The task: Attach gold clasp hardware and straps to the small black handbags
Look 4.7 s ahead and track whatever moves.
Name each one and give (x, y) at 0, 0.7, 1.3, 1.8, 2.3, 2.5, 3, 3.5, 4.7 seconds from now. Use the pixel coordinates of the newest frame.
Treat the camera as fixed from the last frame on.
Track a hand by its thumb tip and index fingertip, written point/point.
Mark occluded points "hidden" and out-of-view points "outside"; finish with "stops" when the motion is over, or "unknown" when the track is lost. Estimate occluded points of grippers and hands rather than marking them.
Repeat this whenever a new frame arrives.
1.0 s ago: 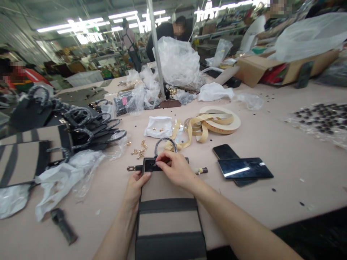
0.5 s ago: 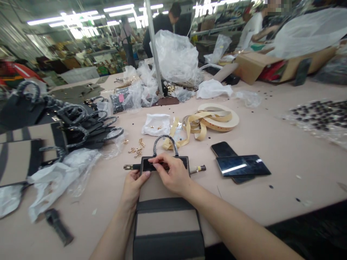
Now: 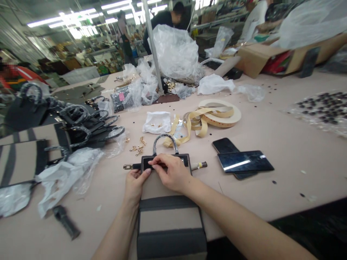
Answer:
black and beige handbag panel: (170, 203) (169, 203) (167, 202) (166, 201) (168, 201) (166, 204) (166, 216) (167, 214) (161, 215)
tape-wrapped metal hand tool: (197, 166) (197, 166) (197, 166) (197, 166) (197, 166) (197, 166) (197, 166) (197, 166) (149, 166)
small silver backing plate: (151, 165) (155, 160) (156, 167) (152, 168) (151, 166) (149, 168) (143, 178) (143, 180) (141, 181)
left hand: (153, 169)/(151, 166) (149, 168)/(152, 166) (150, 172)/(149, 166) (151, 171)/(149, 166) (151, 169)/(151, 166) (149, 167)/(148, 164) (131, 176)/(129, 176) (141, 185)/(143, 179) (139, 182)/(142, 182)
right hand: (154, 165)/(152, 166) (155, 161)/(152, 161) (156, 167)/(155, 167) (153, 165)/(151, 166) (153, 170)/(149, 165) (150, 172)/(147, 166) (142, 182)/(142, 176) (142, 184)/(140, 179) (146, 152)/(148, 161)

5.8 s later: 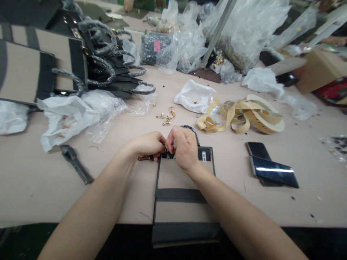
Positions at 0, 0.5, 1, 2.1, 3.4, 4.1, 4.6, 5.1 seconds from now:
black and beige handbag panel: (185, 194) (184, 194) (182, 193) (184, 193) (185, 194) (203, 230) outside outside
tape-wrapped metal hand tool: (175, 145) (184, 159) (178, 162) (181, 150) (192, 148) (230, 158) stops
left hand: (164, 153)/(167, 155) (169, 153)/(169, 153) (166, 152)/(166, 153) (168, 152)/(166, 155) (168, 152)/(167, 153) (177, 164)/(174, 142) unknown
right hand: (177, 125)/(175, 145) (186, 149)/(182, 166) (173, 157)/(170, 170) (178, 138)/(175, 156) (195, 127)/(189, 147) outside/(186, 171) (284, 238)/(250, 161) (286, 187)/(240, 177)

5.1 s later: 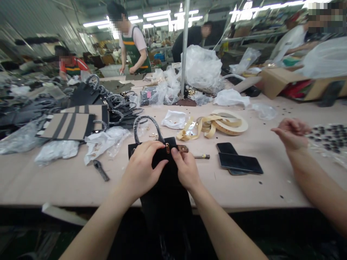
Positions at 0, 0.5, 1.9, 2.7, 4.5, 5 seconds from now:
black and beige handbag panel: (164, 189) (161, 191) (158, 196) (160, 197) hidden hidden
left hand: (161, 157)/(163, 147) (166, 154)/(169, 147) (116, 169)/(106, 163) (113, 172)/(97, 170) unknown
right hand: (173, 147)/(169, 152) (180, 148)/(171, 151) (183, 151)/(173, 153) (185, 149)/(174, 151) unknown

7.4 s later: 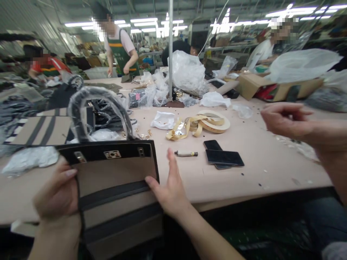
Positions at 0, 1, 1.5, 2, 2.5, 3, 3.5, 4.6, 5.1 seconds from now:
black and beige handbag panel: (118, 199) (155, 192) (153, 189) (159, 187) (156, 188) stops
tape-wrapped metal hand tool: (186, 153) (180, 151) (177, 157) (177, 152) (149, 145) (143, 149) (142, 150) (138, 150) (137, 151)
small silver backing plate: (80, 157) (142, 166) (140, 164) (145, 162) (145, 162) hidden hidden hidden hidden
left hand: (83, 161)/(91, 152) (139, 170)/(145, 157) (140, 169)/(140, 162) (145, 162)/(146, 163) (145, 162)/(146, 163) (144, 160)/(145, 163) stops
right hand: (147, 181)/(161, 153) (184, 154)/(179, 148) (172, 163)/(167, 160) (174, 158)/(177, 160) (152, 138)/(147, 147) (145, 142)/(141, 151) (144, 143)/(141, 154) (139, 144)/(137, 155) (138, 143)/(136, 154)

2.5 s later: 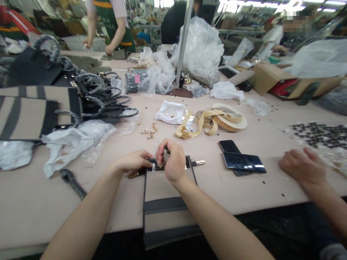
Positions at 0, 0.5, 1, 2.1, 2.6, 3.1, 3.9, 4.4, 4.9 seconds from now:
tape-wrapped metal hand tool: (166, 153) (158, 156) (158, 158) (154, 157) (153, 157) (161, 155) (153, 158) (159, 153) (158, 157)
right hand: (168, 141)/(162, 154) (157, 145)/(151, 158) (156, 147)/(152, 161) (149, 148)/(146, 163) (148, 147)/(146, 162) (153, 147)/(149, 162) (148, 147)/(146, 163) (152, 144)/(149, 160) (150, 148)/(146, 164)

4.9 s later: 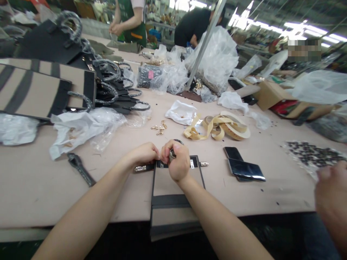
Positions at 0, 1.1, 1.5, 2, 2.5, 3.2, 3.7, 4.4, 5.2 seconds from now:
black and beige handbag panel: (177, 199) (179, 195) (177, 196) (171, 194) stops
tape-wrapped metal hand tool: (172, 154) (209, 155) (206, 156) (214, 162) (199, 163) (194, 156) (195, 156) (196, 155) (215, 148)
small silver backing plate: (161, 165) (162, 166) (161, 166) (157, 164) (154, 163) stops
left hand: (159, 160)/(160, 163) (167, 164)/(161, 164) (165, 164)/(159, 165) (165, 156)/(161, 149) (181, 159)/(182, 159) (181, 157)/(180, 159) (179, 157)/(181, 160) (179, 156)/(180, 159) (183, 159)/(182, 159)
right hand: (170, 144)/(163, 158) (204, 152)/(204, 153) (204, 156)/(201, 151) (228, 149)/(221, 157) (204, 152)/(197, 162) (199, 147)/(193, 157) (200, 150)/(194, 160) (202, 146)/(195, 157) (211, 144)/(211, 153)

